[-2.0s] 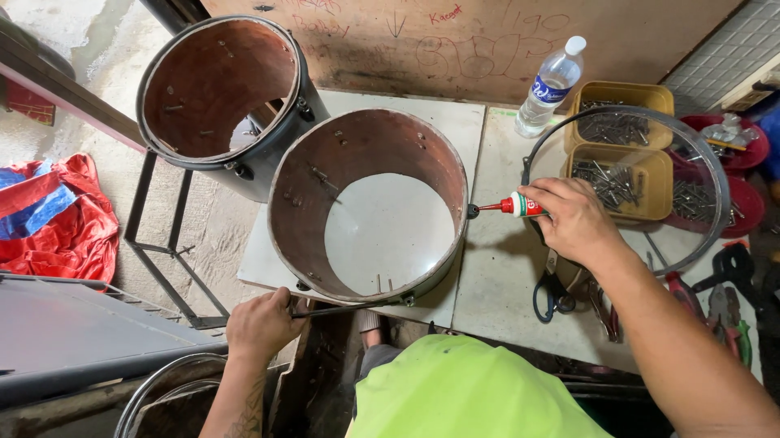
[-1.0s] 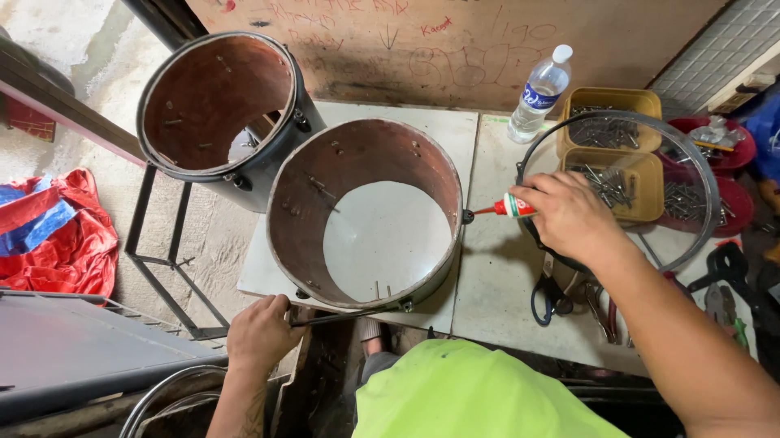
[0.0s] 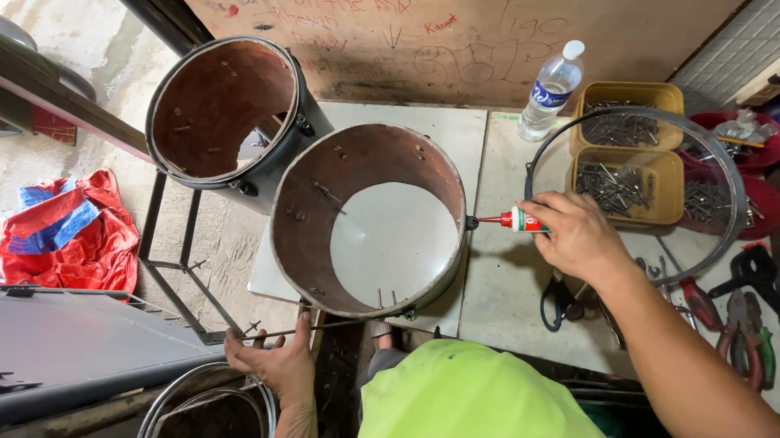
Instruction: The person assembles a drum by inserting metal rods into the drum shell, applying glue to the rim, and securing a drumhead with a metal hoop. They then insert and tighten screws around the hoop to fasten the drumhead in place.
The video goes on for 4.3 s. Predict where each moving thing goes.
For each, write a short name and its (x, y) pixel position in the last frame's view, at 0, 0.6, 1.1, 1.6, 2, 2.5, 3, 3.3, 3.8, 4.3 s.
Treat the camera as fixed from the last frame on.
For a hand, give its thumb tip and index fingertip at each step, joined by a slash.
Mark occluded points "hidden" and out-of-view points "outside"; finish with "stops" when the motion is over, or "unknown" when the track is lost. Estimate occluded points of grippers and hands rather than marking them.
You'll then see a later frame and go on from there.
pair of drum shells joined on a metal carrier frame: (313, 193) (311, 196) (294, 213) (289, 220) (290, 221) (289, 221) (287, 222) (288, 222) (284, 225) (266, 245)
small glue bottle with red nozzle: (523, 220) (537, 223) (511, 226) (448, 214) (446, 212) (445, 211) (441, 208) (441, 207) (491, 214) (405, 212)
left hand: (302, 314)/(230, 329) (302, 322)/(272, 326) (231, 339)/(205, 323) (216, 322)/(189, 320) (216, 323)/(189, 322) (216, 323)/(190, 323) (215, 323)/(190, 322) (213, 322)/(189, 323) (217, 335)/(193, 333) (178, 327)/(160, 323)
right hand: (540, 236)/(522, 205) (535, 240)/(536, 203) (513, 242)/(506, 209) (463, 225)/(441, 205) (463, 220)/(439, 202) (462, 215)/(440, 202) (463, 210)/(434, 200) (463, 211)/(435, 198) (498, 232)/(485, 198) (416, 225)/(396, 201)

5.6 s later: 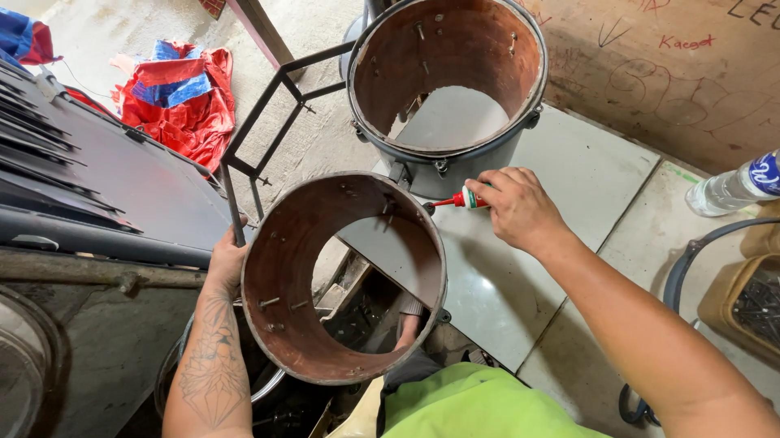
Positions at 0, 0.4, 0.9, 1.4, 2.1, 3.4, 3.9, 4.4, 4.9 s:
small glue bottle with red nozzle: (473, 197) (471, 196) (482, 197) (557, 251) (518, 245) (474, 208) stops
right hand: (497, 203)/(469, 185) (493, 199)/(466, 183) (500, 208)/(480, 184) (551, 270)/(563, 235) (519, 263)/(520, 229) (489, 222)/(474, 196) (489, 225)/(475, 198) (493, 221)/(476, 196) (495, 214)/(471, 193)

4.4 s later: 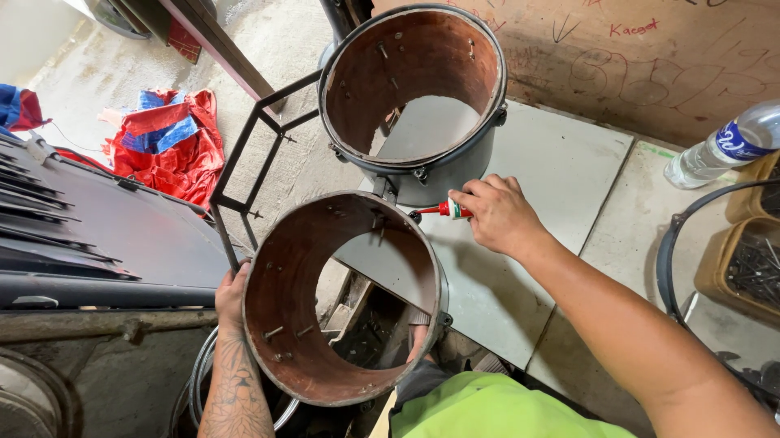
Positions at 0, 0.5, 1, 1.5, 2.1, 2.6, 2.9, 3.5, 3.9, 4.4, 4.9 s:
pair of drum shells joined on a metal carrier frame: (357, 217) (357, 217) (354, 213) (381, 196) (428, 153) (445, 139) stops
small glue bottle with red nozzle: (457, 209) (455, 208) (499, 216) (623, 318) (721, 398) outside outside outside stops
clear drumhead with metal hoop: (740, 282) (740, 282) (740, 282) (740, 282) (740, 282) (740, 282) (740, 282) (772, 284) outside outside (558, 171)
left hand: (250, 262)/(249, 260) (250, 262)/(249, 260) (240, 263)/(248, 263) (287, 294)/(298, 294) (424, 295)/(432, 307) (476, 281)/(488, 289) (484, 283)/(496, 296) (587, 351)/(582, 353) (542, 354)/(537, 347) (486, 281)/(490, 268) (430, 144)/(430, 138)
right hand: (475, 219)/(455, 197) (475, 212)/(450, 194) (501, 238)/(499, 202) (603, 325)/(632, 310) (696, 393)/(742, 393) outside outside outside outside outside (652, 269)/(649, 270)

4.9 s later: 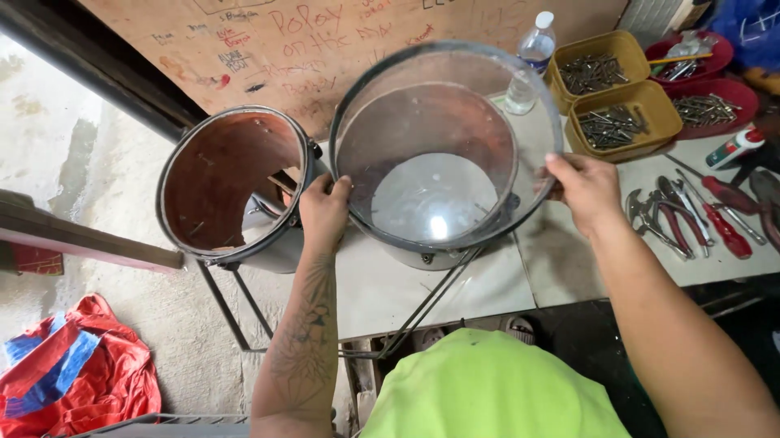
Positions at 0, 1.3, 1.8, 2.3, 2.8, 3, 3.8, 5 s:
pair of drum shells joined on a metal carrier frame: (346, 176) (346, 176) (350, 169) (369, 148) (373, 147) (374, 151) (384, 149) (389, 151)
clear drumhead with metal hoop: (446, 146) (436, 134) stops
left hand: (347, 176)/(343, 175) (373, 277)/(369, 283) (453, 287)/(439, 300) (496, 263)/(475, 269) (509, 259)/(485, 264) (509, 257)/(486, 242) (481, 264)/(461, 261) (513, 264)/(504, 265)
right hand: (550, 157)/(549, 160) (556, 221)/(557, 219) (567, 281)/(572, 278) (607, 258)/(609, 257) (657, 179)/(656, 178) (652, 141)/(643, 140) (597, 124)/(593, 116) (543, 164)/(545, 155)

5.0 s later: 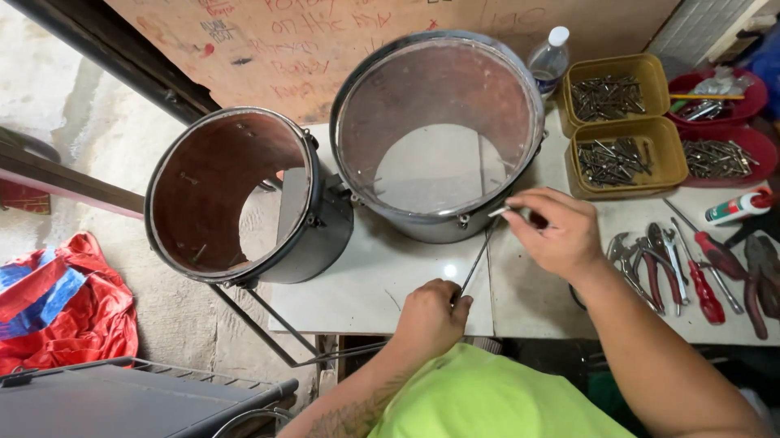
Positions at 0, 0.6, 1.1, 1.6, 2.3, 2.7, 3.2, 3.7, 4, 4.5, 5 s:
metal tension screw: (500, 212) (458, 223) (458, 221) (457, 222) (466, 218) (465, 217) (464, 217) (463, 218) (464, 218) hidden hidden
left hand: (465, 302)/(457, 300) (432, 312)/(427, 294) (425, 312)/(419, 293) (423, 311)/(416, 292) (406, 249)/(403, 232) (413, 228)/(413, 212) (409, 221)/(418, 219) (411, 222)/(415, 220) (417, 222)/(418, 216) (462, 222)/(453, 219) (462, 227)/(453, 225)
right hand: (506, 211)/(509, 203) (463, 219)/(460, 217) (462, 221)/(461, 218) (463, 223)/(462, 217) (460, 230)/(473, 225) stops

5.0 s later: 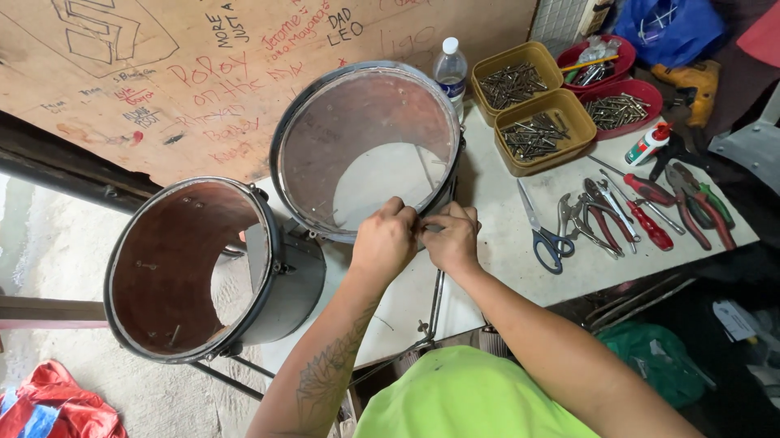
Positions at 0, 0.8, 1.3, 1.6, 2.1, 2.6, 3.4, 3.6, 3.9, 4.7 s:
left hand: (417, 229)/(408, 229) (422, 232)/(416, 226) (422, 233)/(418, 223) (420, 224)/(411, 227) (421, 228)/(411, 226) (384, 236)/(377, 224) (371, 241)/(364, 230) (367, 238)/(365, 231) stops

